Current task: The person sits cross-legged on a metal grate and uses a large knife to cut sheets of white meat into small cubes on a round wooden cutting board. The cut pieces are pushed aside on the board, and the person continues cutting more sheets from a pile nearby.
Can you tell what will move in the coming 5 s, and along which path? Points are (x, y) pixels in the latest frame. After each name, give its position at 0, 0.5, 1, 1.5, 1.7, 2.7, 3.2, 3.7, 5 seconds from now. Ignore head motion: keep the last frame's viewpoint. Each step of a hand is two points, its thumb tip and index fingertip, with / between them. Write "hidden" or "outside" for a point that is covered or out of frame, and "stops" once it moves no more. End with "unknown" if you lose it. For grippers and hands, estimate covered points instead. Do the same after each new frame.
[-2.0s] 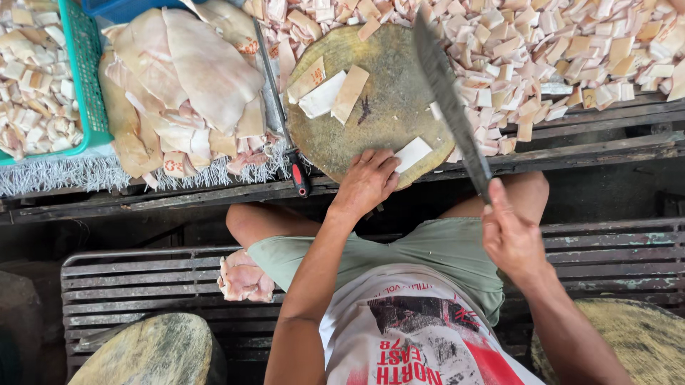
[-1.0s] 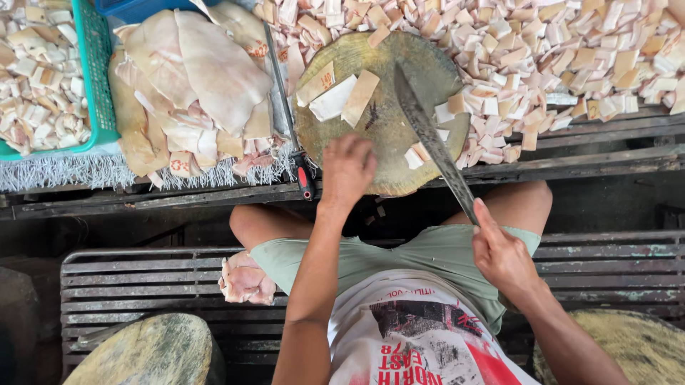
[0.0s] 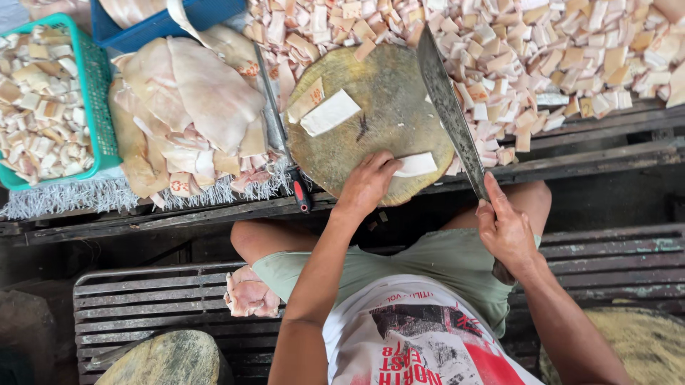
large knife with wooden handle: (456, 123) (421, 155) (420, 156) (414, 161) (419, 161) (439, 134) (418, 152) (416, 162) (425, 145)
meat strip with tan skin: (413, 165) (406, 173) (406, 172) (403, 174) (397, 174) hidden hidden hidden hidden
wide white meat strip: (330, 112) (330, 112) (330, 112) (330, 112) (330, 112) (398, 158) (400, 165) (397, 170) (383, 177)
left hand: (390, 174)/(399, 162) (378, 195)/(387, 178) (379, 193)/(389, 177) (381, 192)/(389, 179) (377, 180)/(381, 171) (387, 184)/(386, 153) (382, 193)/(383, 174) (385, 195)/(384, 179) (386, 195)/(380, 184)
right hand: (487, 209)/(490, 171) (471, 233)/(467, 199) (472, 233)/(468, 202) (467, 241)/(464, 214) (467, 242)/(464, 209) (476, 205)/(476, 172) (471, 230)/(463, 196) (466, 236)/(458, 208) (476, 241)/(481, 212)

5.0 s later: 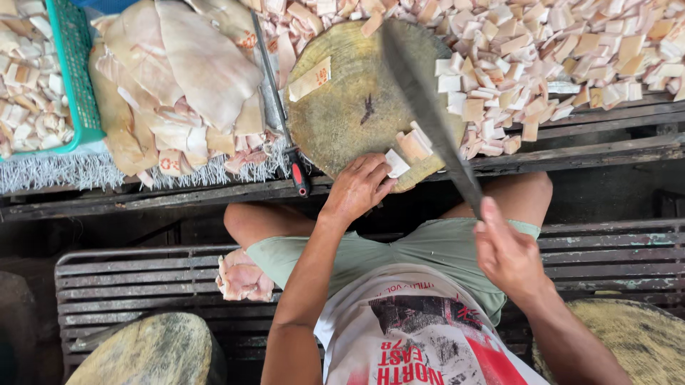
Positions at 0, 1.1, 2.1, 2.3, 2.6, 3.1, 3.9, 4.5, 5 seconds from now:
large knife with wooden handle: (437, 130) (500, 59) (471, 107) (509, 107) (428, 153) (418, 155) (404, 196) (400, 100) (187, 52)
meat strip with red stamp: (309, 79) (316, 74) (406, 153) (401, 159) (394, 163) (388, 164) (382, 171) hidden hidden
left hand: (392, 181)/(386, 170) (317, 86)/(291, 45) (400, 176)/(399, 153) (385, 179)/(382, 160) (384, 179)/(382, 165) (383, 179)/(380, 166) (356, 177)/(349, 171) (277, 130)/(265, 115) (181, 89)/(141, 82)
right hand: (483, 232)/(493, 203) (525, 140)/(531, 104) (498, 207)/(507, 170) (511, 220)/(531, 200) (477, 234)/(475, 200) (468, 237)/(463, 204) (469, 255)/(461, 223) (422, 172)/(427, 134) (221, 97)/(213, 62)

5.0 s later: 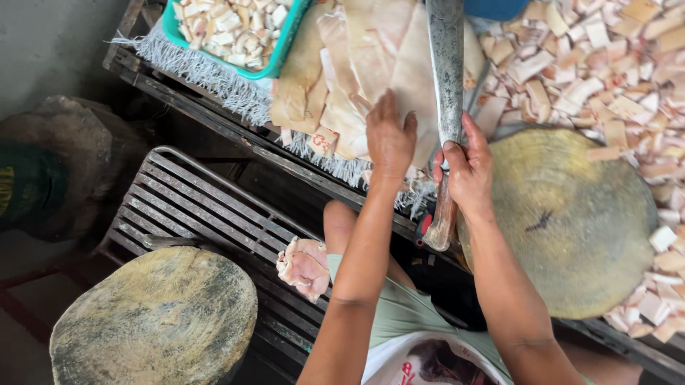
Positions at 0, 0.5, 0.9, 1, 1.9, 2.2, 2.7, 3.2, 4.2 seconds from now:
large knife with wooden handle: (448, 91) (482, 99) outside outside (626, 280) (613, 282) (586, 289) outside (626, 292)
large white meat sheet: (420, 73) (417, 62) (540, 170) (575, 228) (581, 260) (578, 262) (572, 275) (518, 218) (518, 218)
triangular white meat piece: hidden hidden hidden hidden hidden hidden hidden (634, 268) (570, 282)
left hand: (412, 113)/(385, 88) (424, 110)/(425, 89) (543, 225)/(556, 202) (569, 288)/(584, 277) (554, 244)/(536, 221) (546, 245)/(530, 226) (542, 245)/(523, 221) (602, 239)/(587, 199) (560, 267)/(560, 242)
right hand: (447, 145)/(461, 111) (474, 164)/(495, 128) (644, 332)/outside (669, 369)/outside (598, 375)/(631, 349) (601, 374)/(638, 350) (589, 384)/(613, 357) outside outside/(648, 364)

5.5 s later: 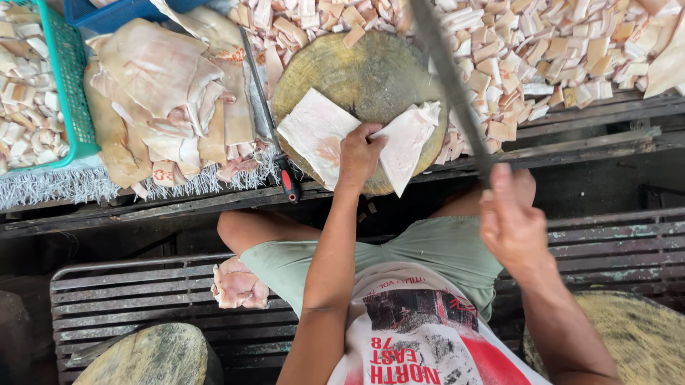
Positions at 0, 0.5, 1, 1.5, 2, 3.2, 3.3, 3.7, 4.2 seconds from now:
large knife with wooden handle: (458, 96) (431, 127) (408, 134) (406, 140) (465, 109) (444, 98) (428, 101) (425, 105) (453, 116)
large white meat sheet: (316, 133) (316, 133) (316, 133) (316, 133) (316, 133) (316, 133) (316, 133) (317, 136) (350, 110)
triangular white meat piece: (407, 142) (397, 156) (401, 144) (402, 147) (406, 136) (333, 57) (317, 64) (300, 75) (300, 75)
left hand: (384, 137)/(378, 126) (381, 134)/(376, 126) (377, 138)/(374, 129) (380, 143)/(373, 134) (404, 138)/(397, 126) (334, 89)/(331, 49) (323, 91)/(304, 48) (316, 132)/(285, 110) (358, 128)/(348, 117)
right hand: (494, 202)/(508, 170) (468, 202)/(469, 167) (448, 211)/(444, 174) (450, 224)/(447, 191) (477, 189)/(486, 151) (451, 172)/(464, 133) (439, 171)/(450, 132) (436, 177)/(447, 138) (460, 186)/(473, 148)

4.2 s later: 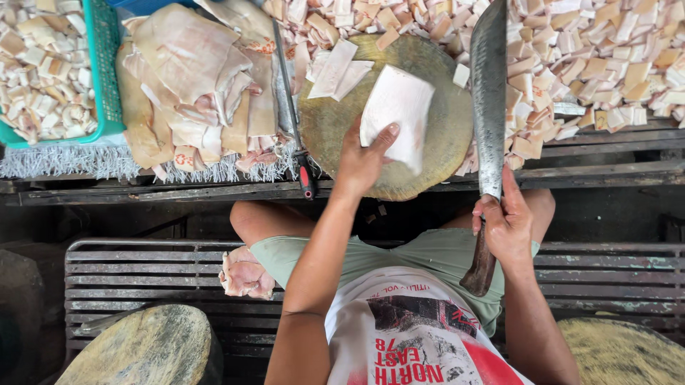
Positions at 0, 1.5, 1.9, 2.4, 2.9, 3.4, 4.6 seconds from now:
large knife with wooden handle: (489, 128) (606, 157) (438, 141) (438, 118) (431, 143) (450, 136) (413, 152)
large white meat sheet: (397, 114) (408, 161) (410, 167) (370, 160) (365, 184) (392, 153) (388, 160)
left hand: (392, 131)/(383, 118) (403, 178)/(380, 169) (402, 185)/(383, 171) (375, 157)/(375, 150) (364, 185)/(364, 178) (388, 160)/(390, 154) (383, 171)/(373, 156)
right hand: (487, 200)/(506, 163) (497, 230)/(518, 198) (467, 219)/(471, 186) (467, 205)/(470, 169) (462, 240)/(468, 210) (479, 222)/(483, 188) (454, 228)/(451, 196)

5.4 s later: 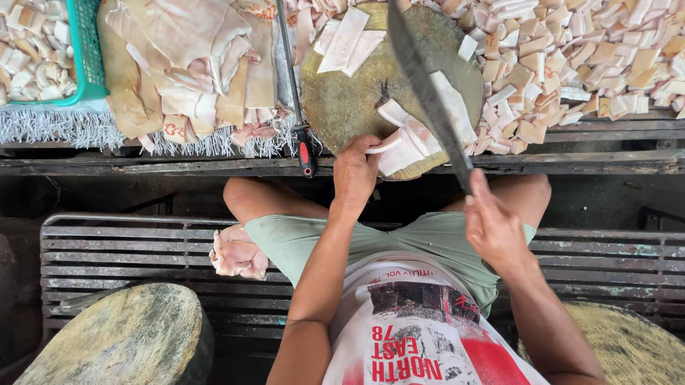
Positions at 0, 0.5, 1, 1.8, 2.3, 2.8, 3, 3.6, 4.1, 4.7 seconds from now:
large knife with wooden handle: (437, 109) (423, 142) (384, 142) (407, 153) (518, 118) (502, 124) (498, 124) (511, 121) (522, 127) (514, 105)
large white meat sheet: (398, 151) (388, 153) (381, 146) (387, 162) (423, 145) (423, 149) (423, 144) (353, 42) stops
long white meat strip: (455, 107) (455, 107) (455, 107) (455, 107) (455, 107) (455, 107) (455, 107) (455, 107) (454, 121) (434, 145)
left hand: (379, 149)/(377, 142) (375, 148)/(364, 139) (356, 148)/(343, 139) (382, 162)/(360, 136) (396, 144)/(460, 113) (398, 144)/(432, 119) (401, 136)/(436, 117) (386, 63)/(430, 19) (426, 123)/(443, 101) (408, 156)/(409, 145)
right hand: (473, 206)/(482, 175) (469, 223)/(467, 186) (438, 218)/(429, 183) (450, 221)/(448, 184) (510, 187)/(532, 149) (494, 187)/(514, 151) (489, 192)/(511, 155) (498, 191)/(522, 153) (509, 190)/(534, 154) (508, 211)/(527, 182)

